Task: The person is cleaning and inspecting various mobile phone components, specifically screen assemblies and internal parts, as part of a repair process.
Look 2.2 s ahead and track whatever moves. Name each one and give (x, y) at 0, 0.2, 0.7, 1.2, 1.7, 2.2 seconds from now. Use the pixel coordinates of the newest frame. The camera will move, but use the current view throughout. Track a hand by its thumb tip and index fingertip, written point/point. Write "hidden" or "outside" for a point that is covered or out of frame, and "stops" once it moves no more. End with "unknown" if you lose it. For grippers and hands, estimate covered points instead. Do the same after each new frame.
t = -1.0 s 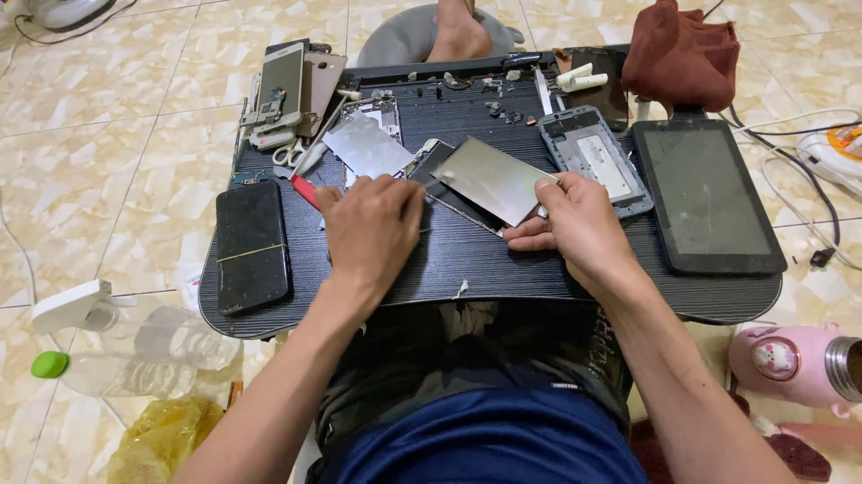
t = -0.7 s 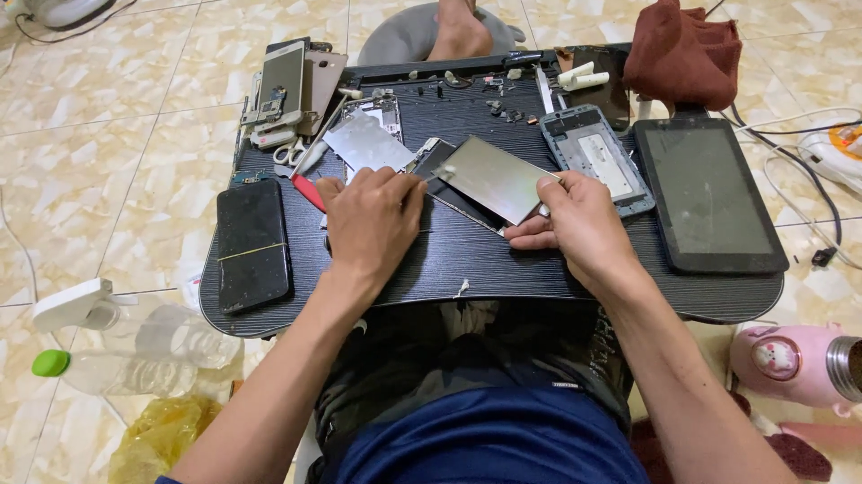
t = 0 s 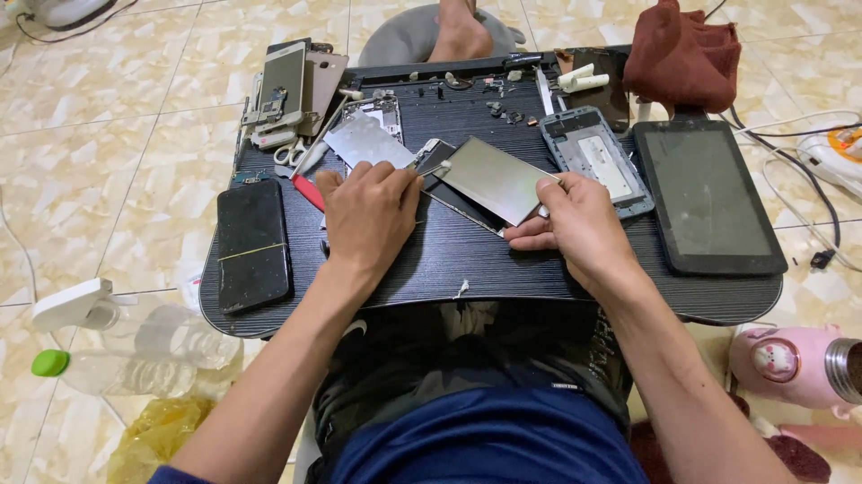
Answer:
metal tweezers with small cleaning wad: (431, 172) (438, 159) (450, 173) (450, 150) (427, 172) (424, 172)
left hand: (423, 172)/(416, 179) (430, 158)/(421, 166) (438, 172)/(435, 178) (446, 148)/(434, 158) (422, 169)/(408, 184) (414, 168)/(403, 185)

